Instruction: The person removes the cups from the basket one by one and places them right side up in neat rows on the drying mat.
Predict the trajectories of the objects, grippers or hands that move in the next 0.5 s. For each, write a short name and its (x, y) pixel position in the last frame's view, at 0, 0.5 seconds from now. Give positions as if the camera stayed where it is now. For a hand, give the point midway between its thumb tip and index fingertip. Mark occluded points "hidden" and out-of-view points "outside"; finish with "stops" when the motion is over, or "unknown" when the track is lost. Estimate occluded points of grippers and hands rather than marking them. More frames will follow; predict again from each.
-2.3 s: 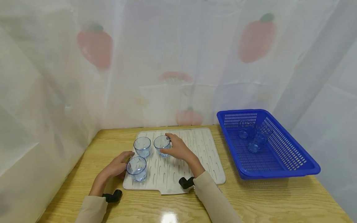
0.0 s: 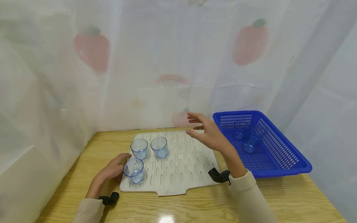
right hand: (186, 123) (203, 117)

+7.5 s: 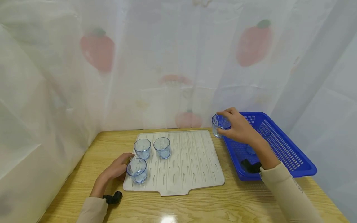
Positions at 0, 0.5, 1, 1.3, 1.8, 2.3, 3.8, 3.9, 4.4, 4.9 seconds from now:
clear blue cup: (220, 126) (218, 128) (213, 132) (210, 135) (208, 137) (204, 140) (196, 142) (196, 142) (191, 143) (186, 146)
right hand: (217, 122) (214, 125) (210, 129) (207, 132) (203, 135) (200, 137) (192, 139) (191, 139) (186, 140) (181, 144)

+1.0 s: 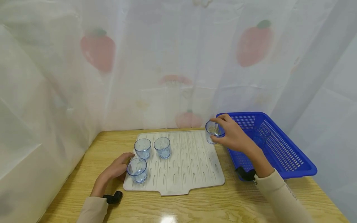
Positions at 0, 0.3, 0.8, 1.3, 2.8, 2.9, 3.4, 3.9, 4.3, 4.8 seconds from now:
clear blue cup: (214, 132) (210, 135) (208, 137) (205, 140) (196, 142) (196, 142) (191, 143) (186, 146) (183, 147) (181, 149)
right hand: (211, 129) (207, 132) (203, 135) (200, 137) (192, 139) (191, 139) (187, 140) (181, 144) (178, 145) (175, 147)

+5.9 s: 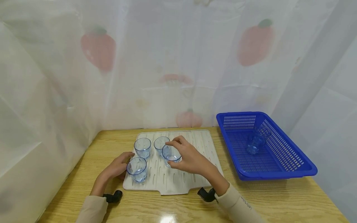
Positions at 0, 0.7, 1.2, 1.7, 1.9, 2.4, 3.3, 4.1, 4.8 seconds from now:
clear blue cup: (171, 155) (168, 159) (166, 161) (165, 162) (164, 163) (163, 164) (162, 167) stops
right hand: (165, 154) (162, 157) (160, 158) (159, 160) (158, 160) (157, 162) (155, 166) stops

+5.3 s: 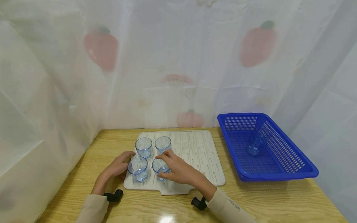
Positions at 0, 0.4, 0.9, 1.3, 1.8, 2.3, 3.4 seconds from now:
right hand: (155, 168) (155, 168) (156, 167) (158, 162) (168, 152) (183, 140) (224, 122)

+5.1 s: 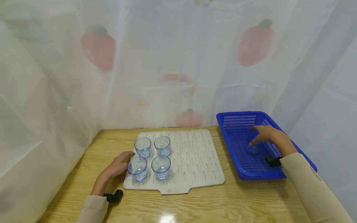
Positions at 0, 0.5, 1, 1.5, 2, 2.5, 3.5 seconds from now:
clear blue cup: (254, 144) (253, 144) (253, 142) (251, 136) (248, 130) (244, 128) (233, 126)
right hand: (251, 138) (253, 140) (252, 138) (248, 130) (246, 126) (240, 124) (230, 120)

